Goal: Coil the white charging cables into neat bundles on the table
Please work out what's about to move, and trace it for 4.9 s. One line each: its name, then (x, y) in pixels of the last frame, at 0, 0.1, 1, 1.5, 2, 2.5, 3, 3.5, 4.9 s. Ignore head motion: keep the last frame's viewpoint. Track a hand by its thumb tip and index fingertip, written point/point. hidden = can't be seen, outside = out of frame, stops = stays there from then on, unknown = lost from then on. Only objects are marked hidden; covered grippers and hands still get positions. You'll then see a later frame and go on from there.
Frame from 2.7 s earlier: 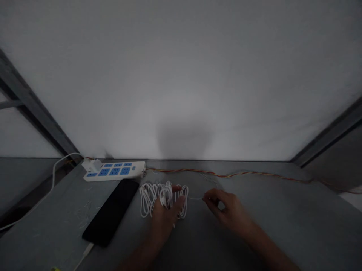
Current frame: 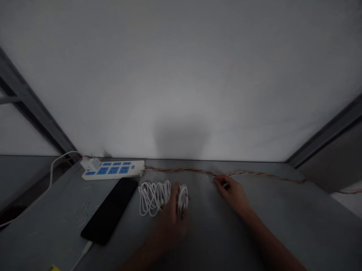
white charging cable: (183, 199) (184, 200) (196, 207) (194, 193) (198, 197) (199, 204) (190, 211) (187, 209) (190, 188)
right hand: (215, 179)/(214, 180) (218, 177)/(217, 177) (198, 198)/(202, 210) (214, 176)/(210, 185) (211, 180)/(208, 187) (212, 186)/(213, 195) (196, 213)/(190, 218) (203, 201)/(207, 208) (202, 197)/(198, 197)

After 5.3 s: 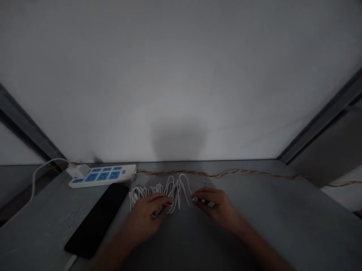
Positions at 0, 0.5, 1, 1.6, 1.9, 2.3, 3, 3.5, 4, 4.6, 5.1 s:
left hand: (169, 205)/(174, 201) (169, 206)/(174, 203) (169, 206)/(174, 204) (169, 206)/(174, 204) (169, 206)/(174, 204) (170, 206)/(176, 204) (169, 207)/(173, 204) (164, 194)/(162, 196) (160, 192)/(159, 198) (144, 178)/(147, 179) (151, 179)/(146, 178)
right hand: (193, 200)/(189, 199) (194, 199)/(191, 200) (195, 199)/(193, 200) (195, 199)/(194, 201) (195, 199)/(194, 201) (195, 199)/(194, 201) (194, 200)/(193, 202) (201, 186)/(199, 188) (202, 192)/(203, 192) (206, 177)/(209, 170) (204, 180)/(209, 182)

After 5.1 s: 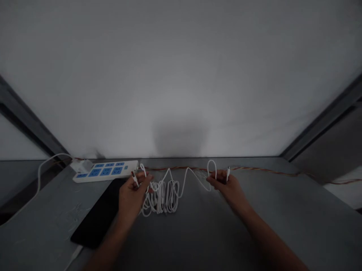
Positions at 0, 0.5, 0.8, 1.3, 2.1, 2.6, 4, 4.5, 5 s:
white charging cable: (181, 184) (181, 186) (181, 185) (181, 185) (181, 184) (181, 184) (188, 203) (190, 213) (188, 206)
left hand: (153, 175)/(148, 173) (153, 176)/(149, 173) (151, 175)/(149, 173) (151, 176)/(149, 174) (139, 171)/(137, 167) (140, 171)/(139, 170) (169, 190)/(171, 189) (187, 215)/(188, 220) (183, 204)/(187, 202)
right hand: (206, 176)/(211, 178) (207, 176)/(207, 177) (207, 175)/(208, 177) (206, 176)/(208, 179) (220, 168)/(220, 170) (218, 169)/(218, 170) (196, 209)/(193, 202) unknown

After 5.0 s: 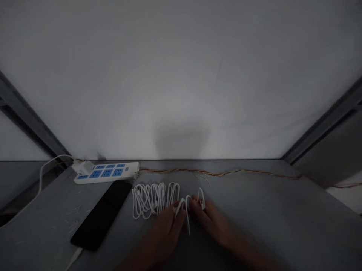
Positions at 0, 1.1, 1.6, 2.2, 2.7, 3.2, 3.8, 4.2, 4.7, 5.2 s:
white charging cable: (189, 209) (186, 218) (187, 224) (192, 220) (194, 220) (198, 222) (190, 215) (191, 211) (190, 209) (189, 206)
thin white twist tie: hidden hidden hidden hidden hidden hidden (204, 179) (204, 179) (204, 179) (212, 182)
left hand: (184, 207)/(188, 204) (192, 227)/(194, 200) (192, 238)/(191, 199) (197, 228)/(197, 238) (193, 219)/(190, 235) (193, 226)/(193, 235) (187, 213)/(192, 226) (187, 211)/(192, 221) (187, 210)/(191, 221) (182, 209)/(184, 217)
right hand: (191, 200)/(189, 212) (186, 214)/(179, 207) (182, 229)/(177, 228) (184, 214)/(187, 220) (186, 212)/(187, 219) (186, 215)/(192, 222) (204, 182)/(205, 184) (211, 180)/(212, 182) (215, 178)/(213, 177) (219, 181)/(217, 185)

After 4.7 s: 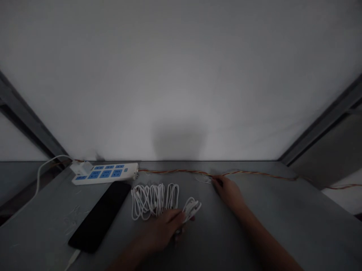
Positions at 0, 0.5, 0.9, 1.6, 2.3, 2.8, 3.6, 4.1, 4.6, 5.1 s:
white charging cable: (189, 210) (188, 207) (188, 206) (188, 201) (187, 202) (187, 200) (189, 198) (189, 198) (190, 196) (187, 205)
thin white twist tie: (205, 180) (210, 183) (210, 185) (202, 186) hidden hidden hidden hidden hidden hidden
left hand: (186, 211)/(190, 222) (181, 210)/(183, 218) (184, 209)/(185, 224) (186, 204)/(191, 199) (184, 203)/(186, 199) (183, 202)/(187, 197) (182, 212)/(187, 200) (176, 212)/(185, 199) (182, 212)/(188, 197) (188, 212)/(191, 212)
right hand: (214, 179)/(211, 178) (218, 183)/(215, 186) (220, 186)/(220, 193) (192, 200)/(191, 205) (181, 208)/(182, 214) (181, 205)/(179, 208) (182, 200)/(188, 216) (183, 199)/(185, 214) (184, 203)/(181, 208) (185, 210)/(181, 217)

